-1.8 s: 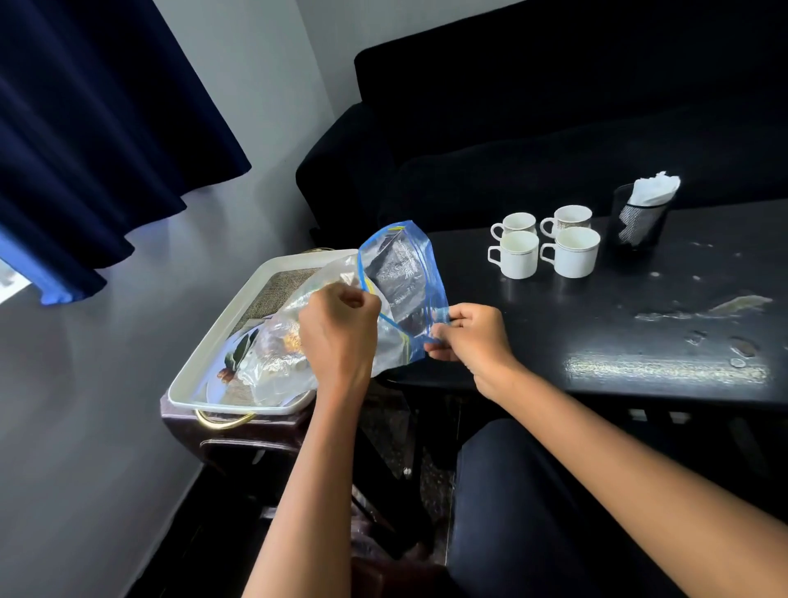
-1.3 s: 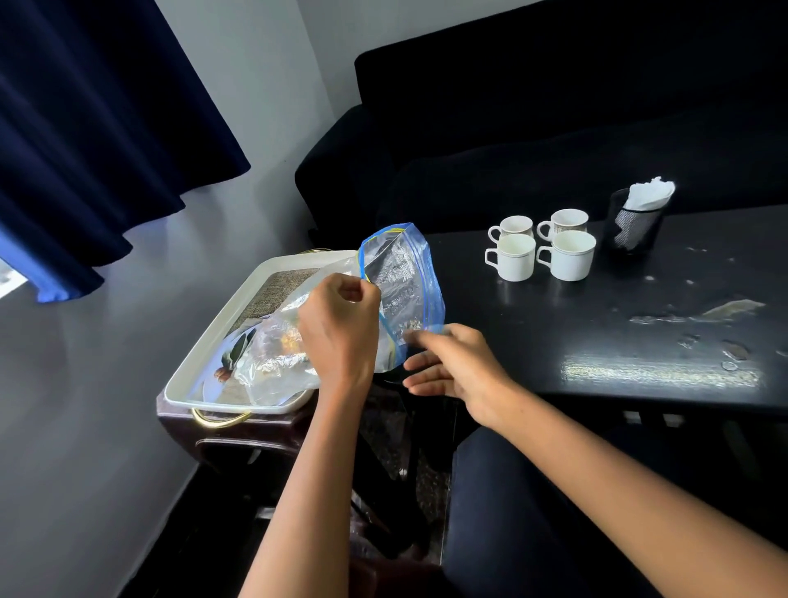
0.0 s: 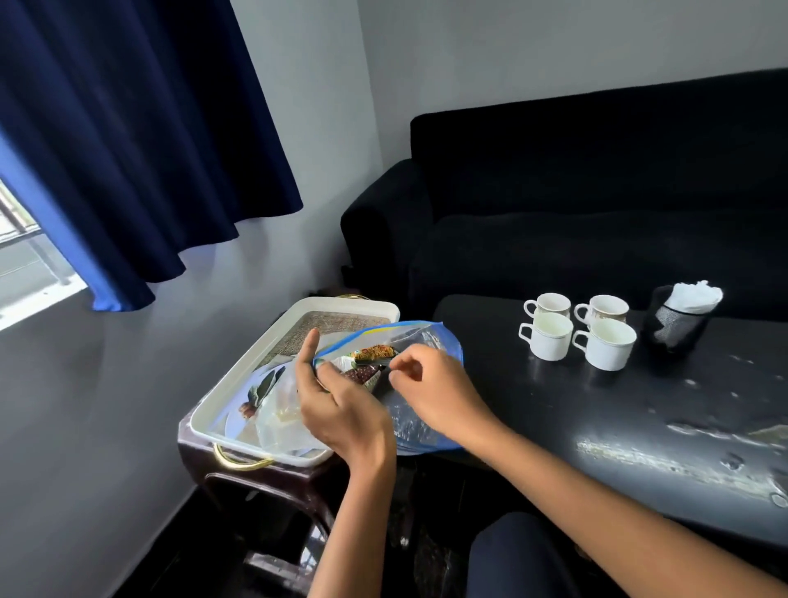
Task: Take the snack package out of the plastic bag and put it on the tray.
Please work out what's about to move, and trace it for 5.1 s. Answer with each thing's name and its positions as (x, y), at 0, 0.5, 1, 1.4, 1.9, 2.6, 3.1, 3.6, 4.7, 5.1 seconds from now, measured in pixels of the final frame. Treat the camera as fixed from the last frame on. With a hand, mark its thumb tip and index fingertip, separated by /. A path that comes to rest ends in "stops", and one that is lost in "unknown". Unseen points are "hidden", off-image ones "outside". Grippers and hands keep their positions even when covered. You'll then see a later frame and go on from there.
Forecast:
clear zip bag with blue seal: (363, 388) (357, 387) (351, 385) (347, 388) (363, 396) (363, 390) (355, 389) (359, 395) (345, 399) (347, 403)
brown and orange snack packet: (361, 374) (346, 370) (378, 364) (420, 369) (461, 276) (371, 296) (360, 321) stops
green snack packet: (372, 355) (372, 355) (372, 355) (372, 355) (372, 355) (372, 355) (372, 355) (372, 355) (361, 371) (411, 398)
right hand: (393, 371)/(388, 369) (334, 378)/(340, 377) (378, 367)/(385, 365) (441, 369)/(435, 352) (488, 276)/(474, 263) (379, 289)/(376, 278) (360, 301)/(355, 291) (434, 275)/(409, 279) (363, 381)/(359, 364) (476, 396)/(425, 368)

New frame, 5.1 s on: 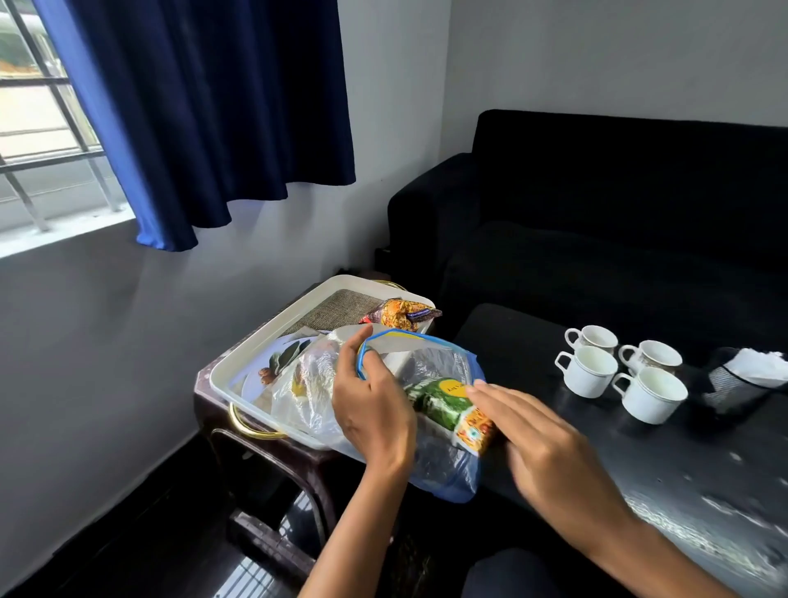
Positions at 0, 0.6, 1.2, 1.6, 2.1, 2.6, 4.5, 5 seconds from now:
clear zip bag with blue seal: (382, 401) (376, 406) (367, 428) (369, 435) (378, 428) (375, 444) (368, 396) (319, 357)
green snack packet: (451, 412) (487, 289) (361, 312) (349, 325) (311, 342) stops
yellow Zoff soya chunks packet: (308, 382) (354, 370) (340, 367) (327, 384) (314, 403) (323, 410) (356, 395) (459, 380)
left hand: (362, 356)/(372, 325) (313, 372)/(321, 340) (318, 357)/(318, 326) (338, 352)/(343, 321) (376, 344)/(374, 300) (446, 350)/(441, 311) (264, 364)/(272, 364) (213, 377)/(221, 372)
right hand: (524, 429)/(472, 384) (538, 317)/(527, 268) (394, 314)/(374, 291) (384, 338)/(364, 319) (484, 345)/(458, 342) (416, 415)/(399, 419) (378, 373)/(373, 353) (479, 396)/(481, 326)

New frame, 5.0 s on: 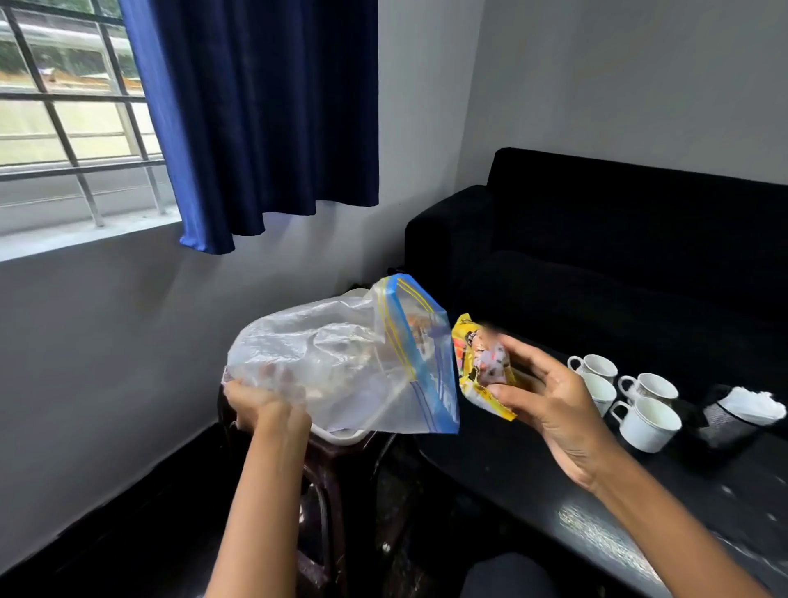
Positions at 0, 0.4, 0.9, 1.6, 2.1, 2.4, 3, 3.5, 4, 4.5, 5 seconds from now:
clear zip bag with blue seal: (345, 358) (321, 339) (294, 319) (351, 306) (394, 298) (381, 305) (381, 303) (452, 321) (542, 349) outside outside
yellow Zoff soya chunks packet: (484, 366) (455, 402) (325, 407) (328, 392) stops
right hand: (490, 397)/(494, 339) (447, 439)/(448, 380) (345, 419)/(309, 391) (391, 343)/(418, 308) (396, 339)/(385, 319) (351, 363)/(344, 328) (401, 364)/(388, 317) (471, 338)/(451, 323) (580, 351)/(567, 335) outside outside

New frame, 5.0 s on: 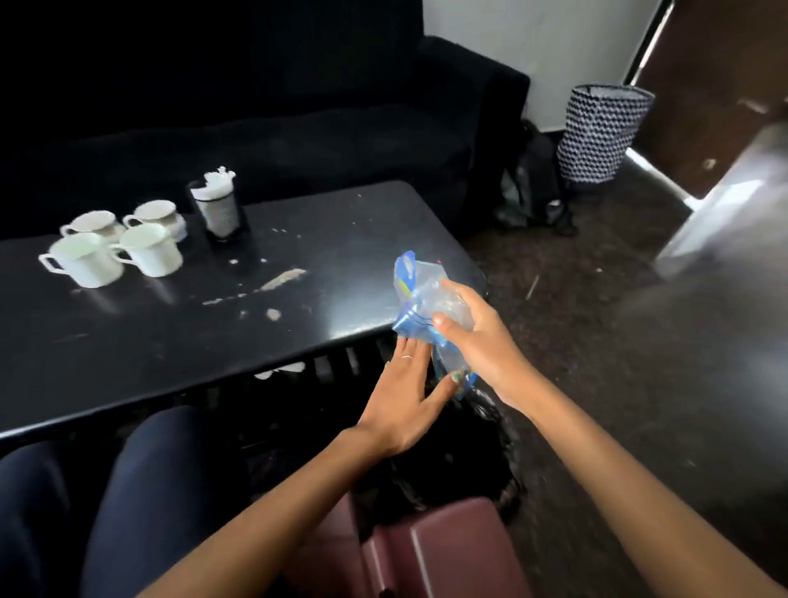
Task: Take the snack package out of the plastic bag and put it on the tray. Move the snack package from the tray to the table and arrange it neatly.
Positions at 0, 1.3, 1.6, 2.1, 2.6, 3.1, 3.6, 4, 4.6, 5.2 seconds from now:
clear zip bag with blue seal: (431, 311) (450, 462) (450, 462) (450, 462) (450, 462) hidden hidden hidden hidden hidden
left hand: (463, 367)/(444, 317) (427, 496)/(426, 466) (418, 489)/(420, 456) (414, 442)/(420, 398) (284, 368)/(287, 314) outside outside outside outside outside
right hand: (433, 316)/(437, 281) (432, 493)/(447, 491) (438, 483)/(457, 489) (449, 438)/(442, 431) (329, 346)/(319, 314) outside outside outside outside outside

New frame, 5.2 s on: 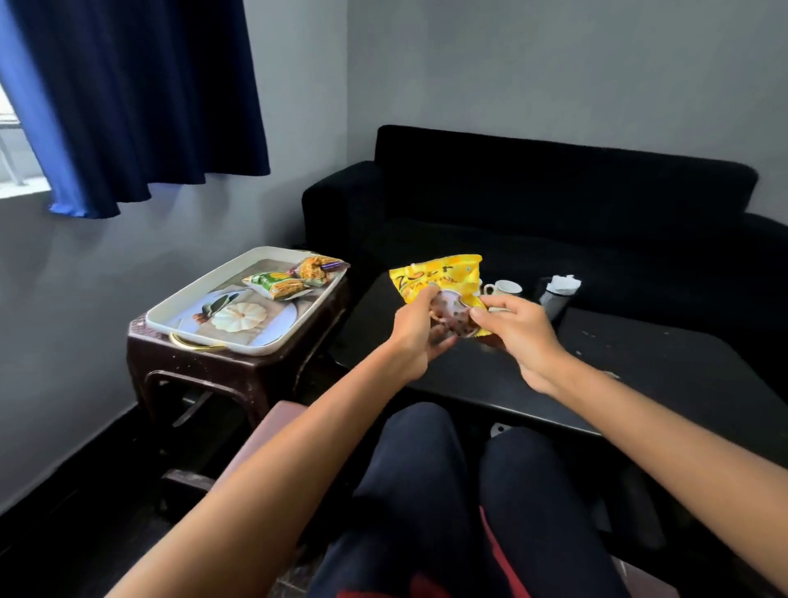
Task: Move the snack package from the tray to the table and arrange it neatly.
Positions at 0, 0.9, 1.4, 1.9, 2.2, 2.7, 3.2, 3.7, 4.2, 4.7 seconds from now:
yellow Zoff soya chunks packet: (442, 296) (536, 362) (528, 361) (550, 349) (517, 334) (549, 384) (527, 373) (512, 358) (511, 330) (550, 320)
left hand: (438, 289)/(449, 299) (510, 372)/(530, 368) (502, 369)/(506, 376) (498, 346)/(497, 357) (470, 330)/(472, 338) (514, 351)/(514, 355) (491, 322)/(506, 335) (460, 303)/(474, 315) (461, 302)/(472, 308) (496, 357)/(502, 350)
right hand: (471, 311)/(473, 301) (539, 368)/(537, 356) (535, 370)/(534, 355) (556, 354)/(557, 348) (558, 346)/(557, 341) (565, 345)/(561, 337) (576, 333)/(569, 339) (574, 334)/(567, 338) (561, 358)/(561, 354) (591, 341)/(592, 336)

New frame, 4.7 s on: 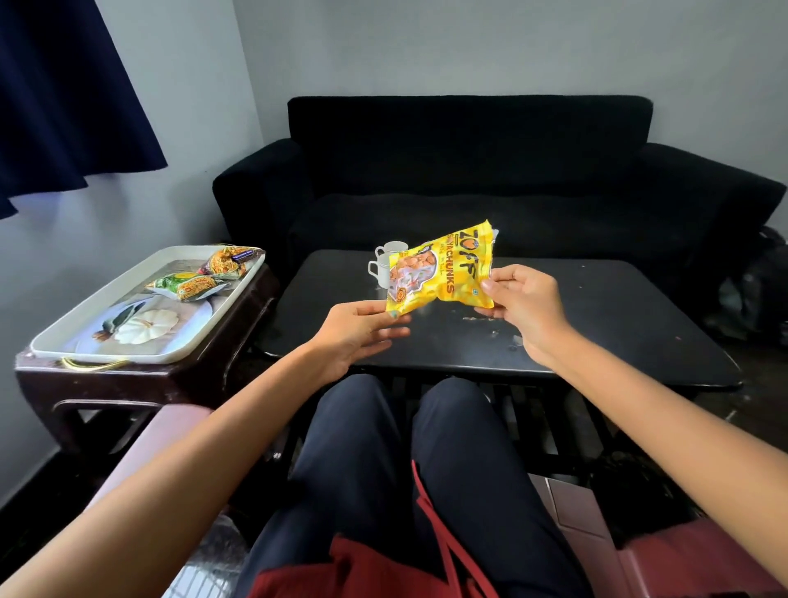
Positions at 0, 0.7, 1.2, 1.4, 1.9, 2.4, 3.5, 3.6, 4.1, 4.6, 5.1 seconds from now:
yellow Zoff soya chunks packet: (441, 271) (457, 284) (447, 342) (444, 337) (410, 303) (388, 323) (369, 315) (365, 312) (356, 304) (348, 303) (334, 308)
left hand: (398, 317)/(404, 309) (401, 335)/(389, 321) (445, 351)/(442, 334) (437, 329)/(434, 326) (400, 287)/(401, 297) (378, 296)/(368, 309) (357, 340)/(350, 303) (345, 339)/(337, 304) (335, 339)/(324, 306) (334, 268)/(329, 269) (222, 260)/(213, 258)
right hand: (483, 285)/(484, 280) (513, 264)/(497, 261) (468, 285)/(448, 290) (467, 274)/(455, 265) (434, 314)/(436, 301) (397, 326)/(405, 329) (371, 342)/(377, 314) (368, 336)/(374, 309) (361, 328)/(369, 300) (369, 306)/(371, 289) (264, 260)/(264, 248)

